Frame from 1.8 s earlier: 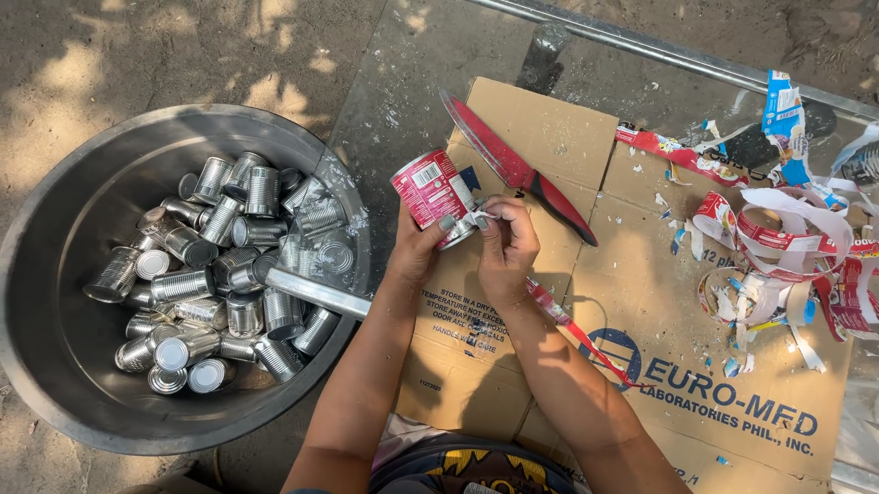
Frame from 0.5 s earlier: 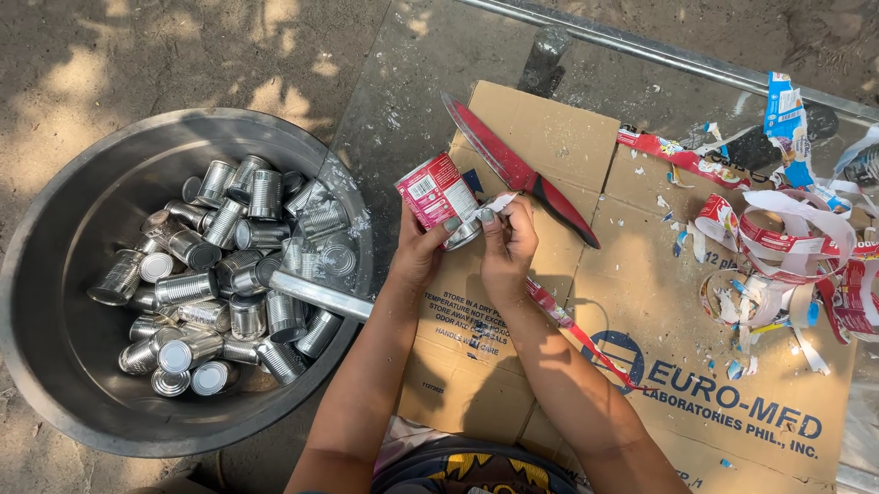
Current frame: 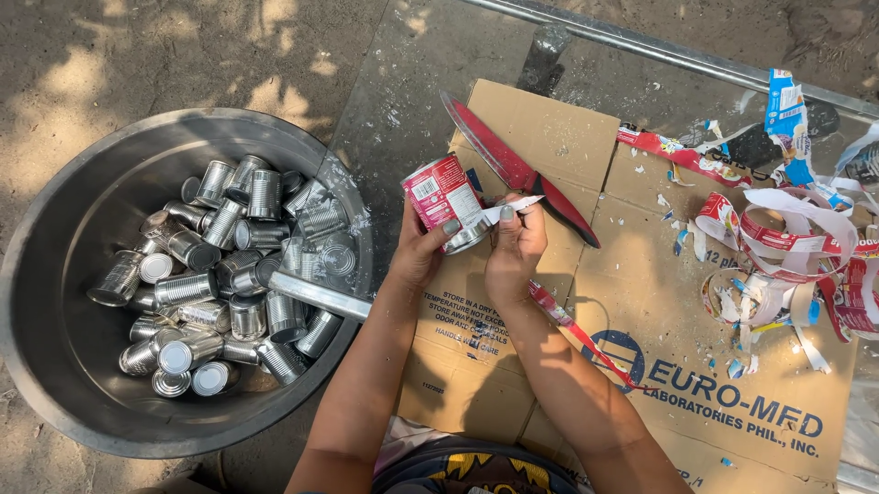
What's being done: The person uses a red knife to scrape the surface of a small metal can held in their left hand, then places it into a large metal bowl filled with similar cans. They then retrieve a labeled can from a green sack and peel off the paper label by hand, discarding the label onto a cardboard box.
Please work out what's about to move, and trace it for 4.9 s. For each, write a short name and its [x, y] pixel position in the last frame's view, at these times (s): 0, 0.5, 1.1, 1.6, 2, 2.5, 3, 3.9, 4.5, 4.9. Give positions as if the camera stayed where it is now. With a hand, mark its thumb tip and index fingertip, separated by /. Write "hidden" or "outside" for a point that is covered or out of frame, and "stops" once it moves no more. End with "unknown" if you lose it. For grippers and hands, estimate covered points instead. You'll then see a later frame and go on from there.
red and white paper label strip: [512, 207] [492, 209] [487, 224] [483, 221] [501, 204] [502, 195] [491, 194] [495, 191] [491, 193] [485, 202]
left hand: [459, 231]/[433, 194] [452, 230]/[435, 198] [450, 229]/[441, 200] [449, 223]/[440, 197] [456, 227]/[446, 201] [456, 223]/[440, 196] [443, 214]/[436, 193] [434, 212]/[437, 194] [441, 220]/[436, 195] [436, 221]/[435, 194]
right hand: [506, 207]/[497, 206] [483, 214]/[482, 222] [475, 218]/[482, 213] [475, 221]/[474, 224] [471, 224]/[480, 219] [472, 216]/[480, 222] [470, 215]/[476, 212] [492, 212]/[488, 211] [488, 212]/[485, 218] [484, 214]/[481, 213]

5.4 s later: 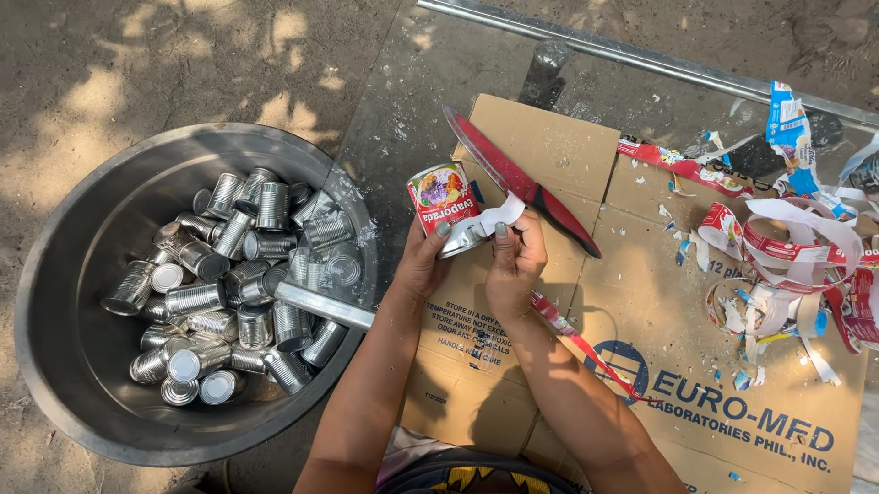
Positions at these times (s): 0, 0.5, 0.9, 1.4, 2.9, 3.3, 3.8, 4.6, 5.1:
red and white paper label strip: [504, 211] [497, 211] [480, 210] [497, 208] [505, 183] [506, 182] [526, 176] [528, 175] [536, 175]
right hand: [500, 221]/[492, 219] [485, 222]/[483, 224] [483, 232]/[483, 237] [480, 223]/[483, 230] [487, 220]/[483, 229] [484, 221]/[481, 222] [486, 220]/[482, 222] [490, 218]/[482, 219] [490, 213]/[483, 213]

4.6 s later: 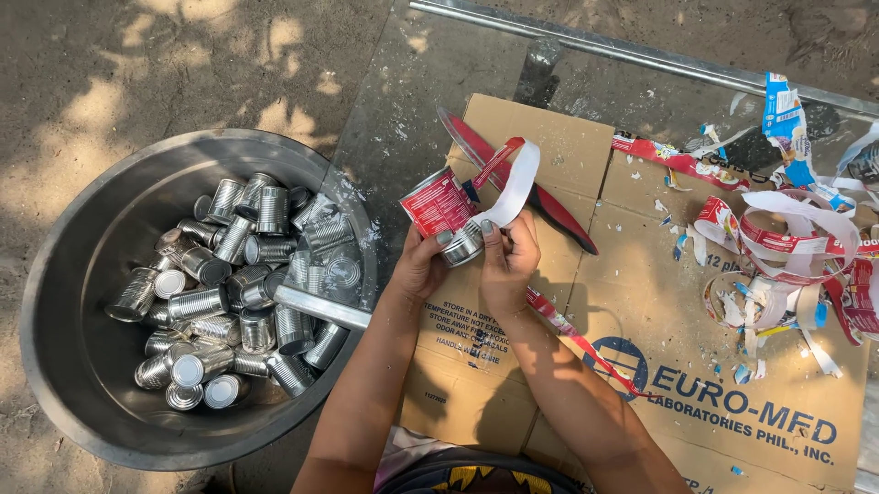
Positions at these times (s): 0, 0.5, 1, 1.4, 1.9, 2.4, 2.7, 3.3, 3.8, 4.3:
red and white paper label strip: [522, 176] [530, 176] [527, 175] [438, 203] [405, 264] [535, 254] [443, 280] [508, 254] [543, 252] [531, 273]
left hand: [446, 241]/[446, 212] [442, 242]/[442, 211] [441, 240]/[438, 207] [444, 232]/[440, 203] [444, 237]/[429, 216] [447, 237]/[434, 212] [441, 231]/[430, 212] [436, 225]/[436, 210] [441, 232]/[434, 211] [433, 228]/[435, 209]
right hand: [485, 219]/[478, 220] [485, 214]/[478, 214] [481, 220]/[475, 219] [466, 236]/[459, 229] [460, 245]/[452, 243] [478, 238]/[478, 237] [460, 232]/[472, 229] [480, 222]/[491, 213] [491, 220]/[500, 213] [492, 216]/[496, 214]

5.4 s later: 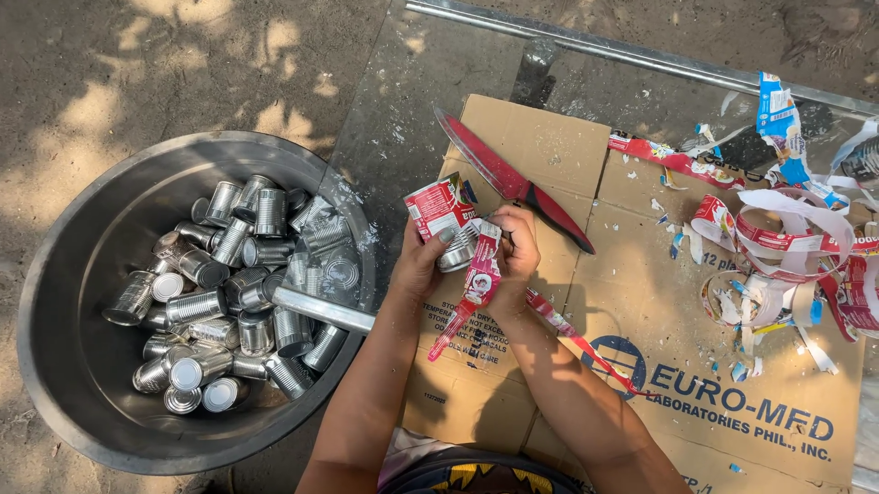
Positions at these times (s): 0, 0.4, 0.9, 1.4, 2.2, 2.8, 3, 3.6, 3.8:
red and white paper label strip: [479, 279] [458, 269] [449, 278] [439, 285] [516, 276] [506, 272] [517, 272] [516, 262] [511, 265]
right hand: [478, 223]/[483, 224] [477, 220]/[473, 217] [472, 229]/[465, 227] [469, 239]/[463, 233] [490, 219]/[492, 221] [477, 219]/[477, 219] [484, 215]/[483, 212] stops

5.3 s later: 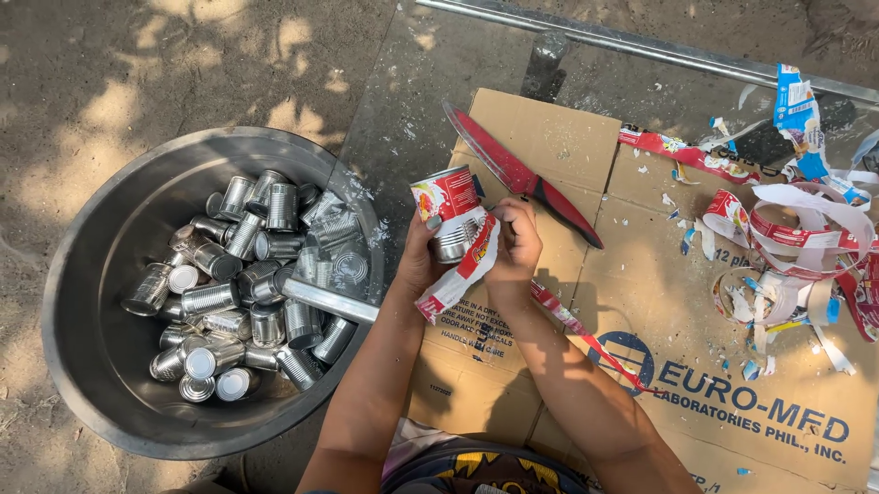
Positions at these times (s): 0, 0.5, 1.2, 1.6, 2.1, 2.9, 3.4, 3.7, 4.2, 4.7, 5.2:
red and white paper label strip: [467, 270] [517, 288] [503, 290] [510, 290] [508, 288] [530, 293] [522, 293] [499, 300] [456, 319] [520, 298] [531, 287]
left hand: [436, 226]/[440, 201] [442, 227]/[440, 199] [436, 226]/[441, 196] [451, 233]/[445, 203] [452, 235]/[447, 205] [444, 233]/[449, 212] [444, 234]/[451, 214] [441, 229]/[447, 205] [442, 231]/[435, 209] [452, 229]/[446, 209] [443, 226]/[434, 203]
right hand: [488, 216]/[485, 218] [496, 212]/[493, 216] [479, 225]/[484, 225] [487, 220]/[489, 227] [493, 218]/[491, 223] [484, 217]/[486, 212] [488, 215]/[486, 216] [472, 226]/[483, 216] [455, 241]/[455, 234] [494, 218]/[491, 220] [489, 215]/[491, 215]

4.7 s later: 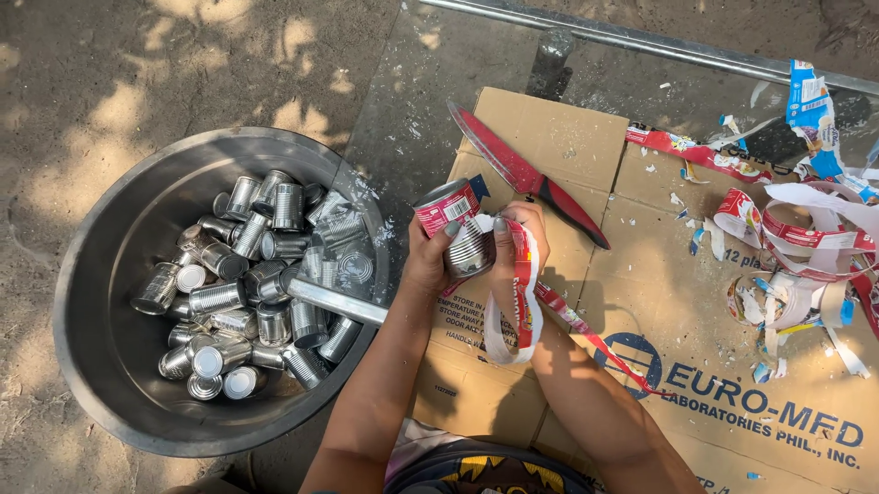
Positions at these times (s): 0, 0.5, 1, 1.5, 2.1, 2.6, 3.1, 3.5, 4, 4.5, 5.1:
red and white paper label strip: [523, 298] [534, 287] [482, 308] [462, 326] [552, 274] [569, 268] [570, 263] [583, 274] [569, 276] [585, 272] [603, 280]
left hand: [454, 229]/[448, 209] [445, 225]/[437, 202] [449, 222]/[438, 188] [444, 226]/[441, 210] [448, 227]/[442, 208] [444, 224]/[444, 207] [452, 231]/[447, 208] [449, 228]/[448, 202] [444, 225]/[448, 200] [445, 228]/[445, 199] [441, 226]/[438, 193]
right hand: [496, 217]/[494, 220] [491, 215]/[493, 214] [473, 233]/[472, 234] [464, 237]/[474, 223] [494, 223]/[492, 215] [492, 222]/[496, 216] [478, 227]/[489, 222] [502, 209]/[505, 206] [494, 213]/[496, 212] [503, 208]/[505, 204] [498, 214]/[504, 204]

